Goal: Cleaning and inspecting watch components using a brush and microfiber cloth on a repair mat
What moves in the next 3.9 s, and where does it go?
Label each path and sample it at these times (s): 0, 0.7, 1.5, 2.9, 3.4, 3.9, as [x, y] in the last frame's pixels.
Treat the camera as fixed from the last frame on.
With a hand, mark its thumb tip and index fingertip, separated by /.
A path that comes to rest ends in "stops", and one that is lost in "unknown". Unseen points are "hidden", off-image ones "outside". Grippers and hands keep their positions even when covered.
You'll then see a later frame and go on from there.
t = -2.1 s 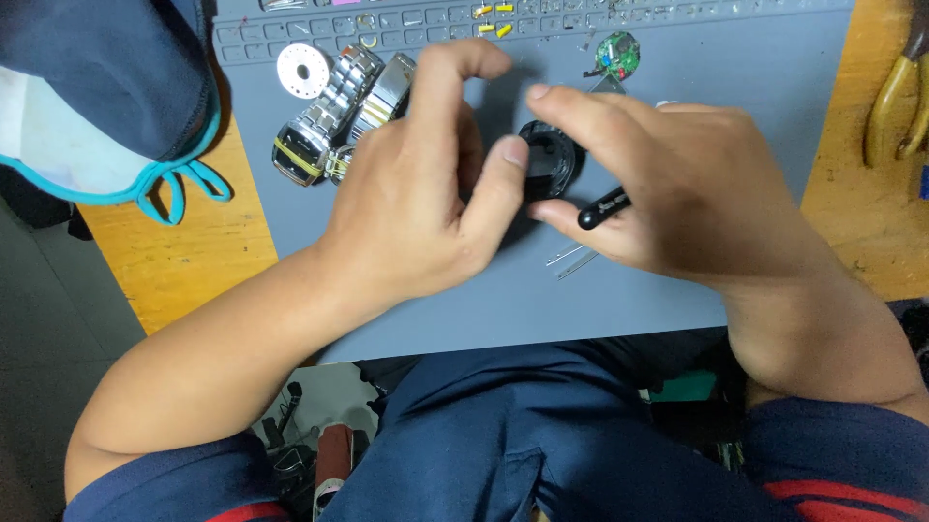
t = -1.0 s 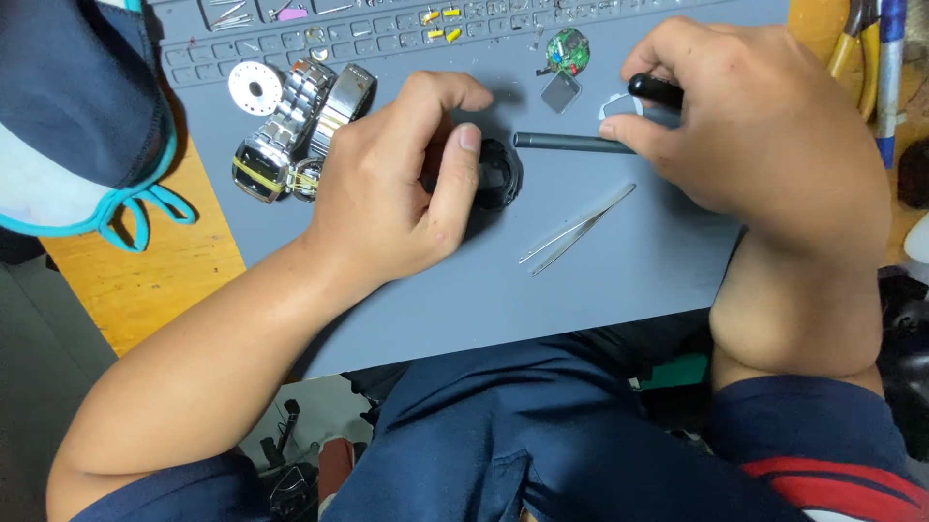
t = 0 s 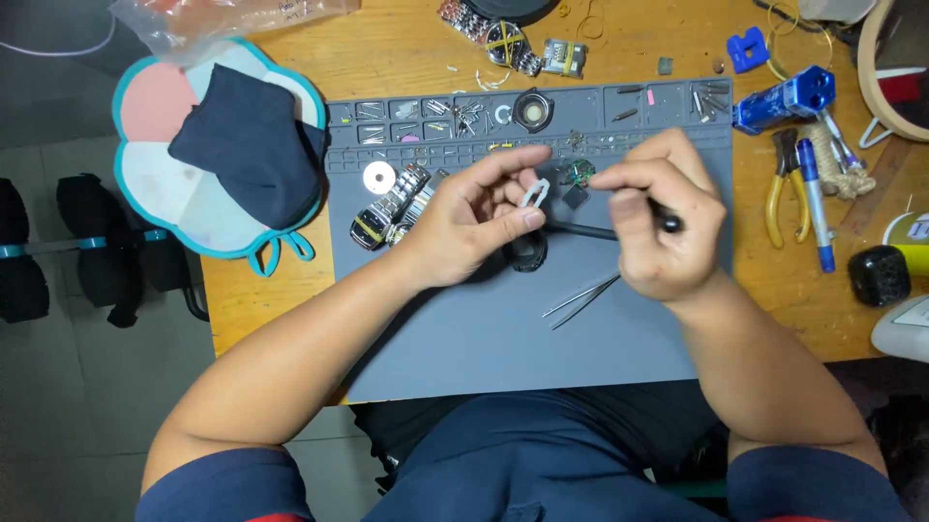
pink-bristled brush with black handle: [653, 212] [577, 218] [590, 217] hidden hidden hidden
small white plastic watch frame: [534, 194] [524, 198] [530, 209] [521, 213] [521, 215] [515, 205]
left hand: [538, 219]/[542, 167] [534, 209]/[528, 173] [541, 221]/[535, 190] [535, 226]/[524, 188] [535, 230]/[524, 190] [543, 221]/[510, 189]
right hand: [617, 193]/[598, 176] [552, 216]/[555, 196] [563, 221]/[557, 210] unknown

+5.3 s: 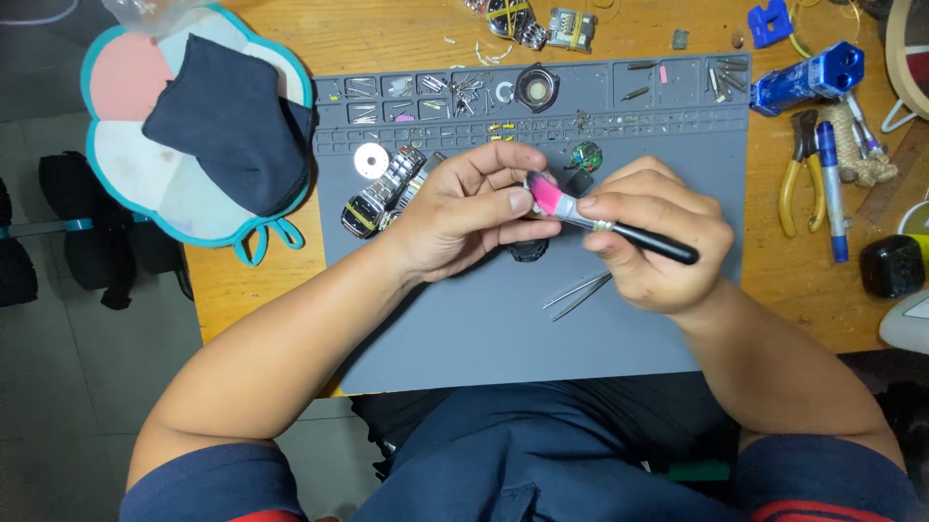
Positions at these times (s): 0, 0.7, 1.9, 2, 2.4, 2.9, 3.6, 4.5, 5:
pink-bristled brush with black handle: [610, 226] [637, 195] [664, 177] [664, 168] stops
small white plastic watch frame: [539, 196] [543, 197] hidden hidden hidden [568, 268] [563, 284] [597, 247] [581, 263]
dark navy microfiber cloth: [232, 123] [232, 123] [232, 123] [232, 123] [223, 132] [474, 112] [586, 242] [572, 255] [555, 271]
left hand: [527, 202]/[544, 165] [531, 204]/[549, 173] [509, 208]/[532, 194] [509, 203]/[530, 190] [536, 215]/[550, 188] [546, 306]/[576, 296] [565, 323]/[566, 302] [541, 265]/[559, 229] [543, 254]/[533, 256]
right hand: [588, 232]/[581, 206] [614, 209]/[611, 182] [614, 202]/[642, 146] [596, 177]/[605, 113] [276, 225]/[261, 202] [542, 25]/[590, 116] [593, 274]/[575, 255] [604, 216]/[578, 218] [580, 243]/[568, 230]

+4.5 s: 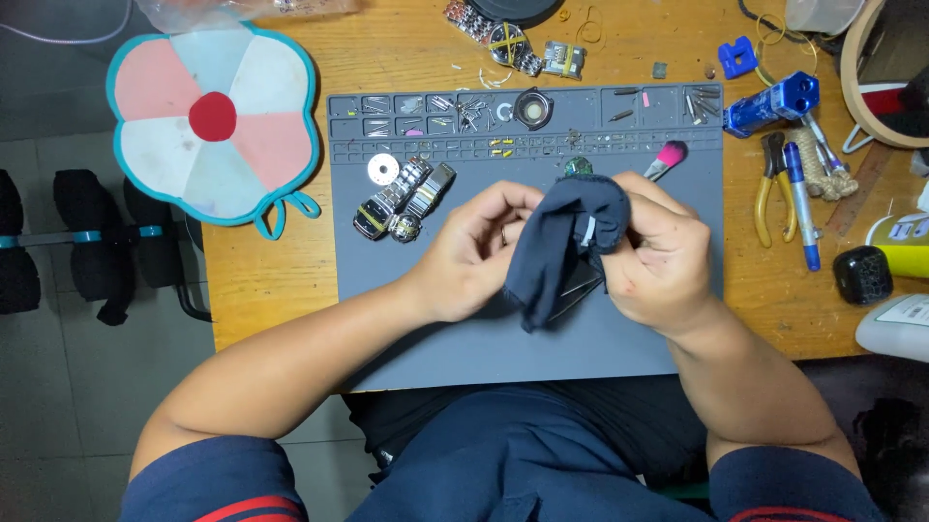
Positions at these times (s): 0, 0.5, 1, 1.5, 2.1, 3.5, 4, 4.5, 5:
small white plastic watch frame: [588, 231] [574, 245] [559, 260] [562, 283] [550, 255] hidden hidden hidden hidden
dark navy microfiber cloth: [566, 244] [550, 258] [562, 273] [564, 291] [555, 269] [554, 250] [542, 261] [540, 237] [534, 250]
left hand: [538, 249]/[554, 218] [540, 235]/[531, 238] [551, 266]/[543, 269] [560, 287]/[542, 287] [552, 260]/[541, 260] [538, 241]/[543, 235] [531, 251]/[538, 264] [526, 235]/[537, 232] [534, 238]/[542, 240]
right hand: [594, 201]/[571, 204] [573, 228]/[562, 215] [571, 231]/[565, 246] [552, 261]/[564, 257] [566, 245]/[567, 245] unknown

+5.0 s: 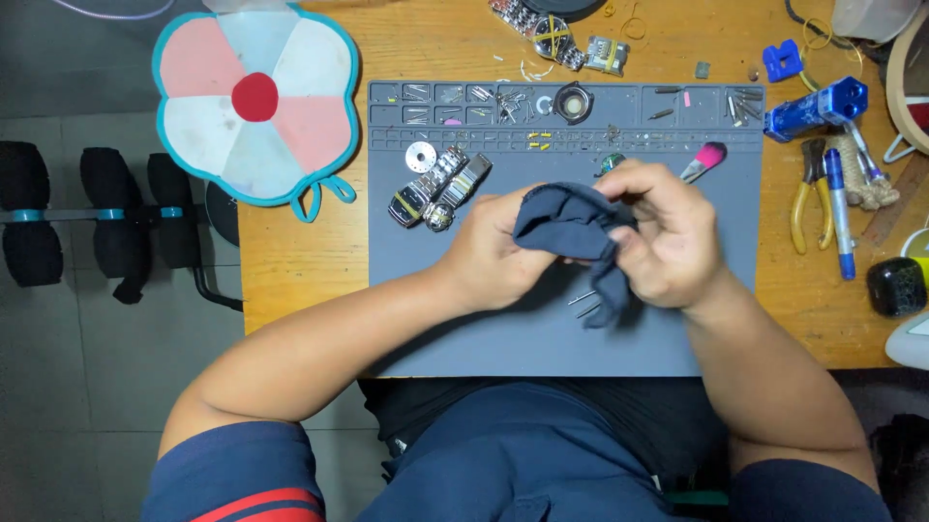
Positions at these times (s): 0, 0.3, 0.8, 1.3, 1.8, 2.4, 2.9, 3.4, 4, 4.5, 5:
dark navy microfiber cloth: [575, 239] [582, 239] [599, 218] [592, 221] [600, 246] [596, 220] [613, 242] [595, 241] [605, 231] [605, 217] [596, 230]
left hand: [581, 225]/[590, 227] [575, 221]/[585, 211] [578, 225]/[589, 218] [581, 230]/[595, 215] [596, 278]/[603, 263] [602, 221]/[601, 227] [596, 244]/[593, 249] [585, 232]/[579, 230] [588, 234]/[588, 227] [592, 218]/[576, 233] [588, 214]/[597, 206]
right hand: [617, 227]/[604, 185] [601, 236]/[597, 197] [640, 198]/[619, 213] [611, 226]/[616, 239] [617, 239]/[596, 242] [616, 222]/[605, 228] [605, 223]/[602, 214] [635, 216]/[622, 226] [596, 254]/[608, 242] [613, 234]/[605, 228] [615, 211]/[612, 204]

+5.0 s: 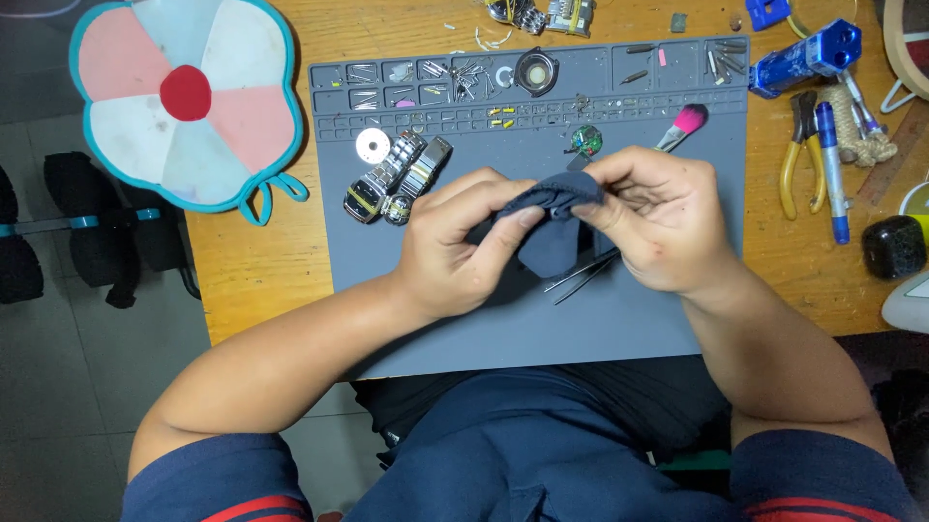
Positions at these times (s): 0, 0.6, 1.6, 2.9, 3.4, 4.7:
dark navy microfiber cloth: [552, 220] [566, 225] [558, 238] [564, 220] [558, 231] [569, 231]
left hand: [536, 206]/[547, 196] [544, 216]/[542, 211] [539, 225]/[545, 233] [542, 215]/[555, 195] [541, 233]/[531, 243] [552, 228]/[570, 203]
right hand: [573, 196]/[571, 188] [578, 198]/[589, 228] [563, 212]/[565, 221] [577, 197]/[575, 214] [571, 201]/[571, 230] [572, 203]/[571, 219]

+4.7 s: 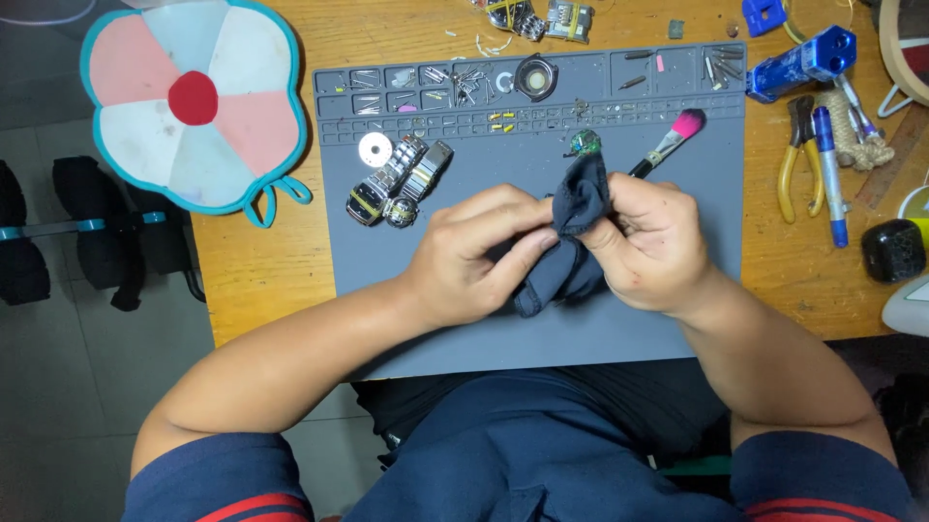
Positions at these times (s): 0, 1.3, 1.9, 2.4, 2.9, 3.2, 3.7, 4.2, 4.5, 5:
pink-bristled brush with black handle: [665, 146] [665, 146] [665, 146] [665, 146] [665, 146] [653, 153] [607, 93] [590, 99] [613, 112] [581, 132]
small white plastic watch frame: hidden [568, 221] [526, 201] [532, 198] [536, 196] [529, 178] [514, 133] [516, 127] [527, 134] [527, 138]
dark navy microfiber cloth: [569, 232] [567, 240] [680, 147] [444, 101] [238, 61] stops
left hand: [551, 227]/[568, 204] [552, 242]/[566, 190] [538, 225]/[524, 171] [538, 233]/[537, 198] [538, 225]/[543, 173] [531, 201]/[533, 152] [520, 153]/[511, 108] [525, 147]/[521, 106] [531, 157]/[526, 113] [533, 159]/[529, 117]
right hand: [570, 203]/[569, 220] [591, 204]/[586, 224] [746, 150]/[729, 138] unknown

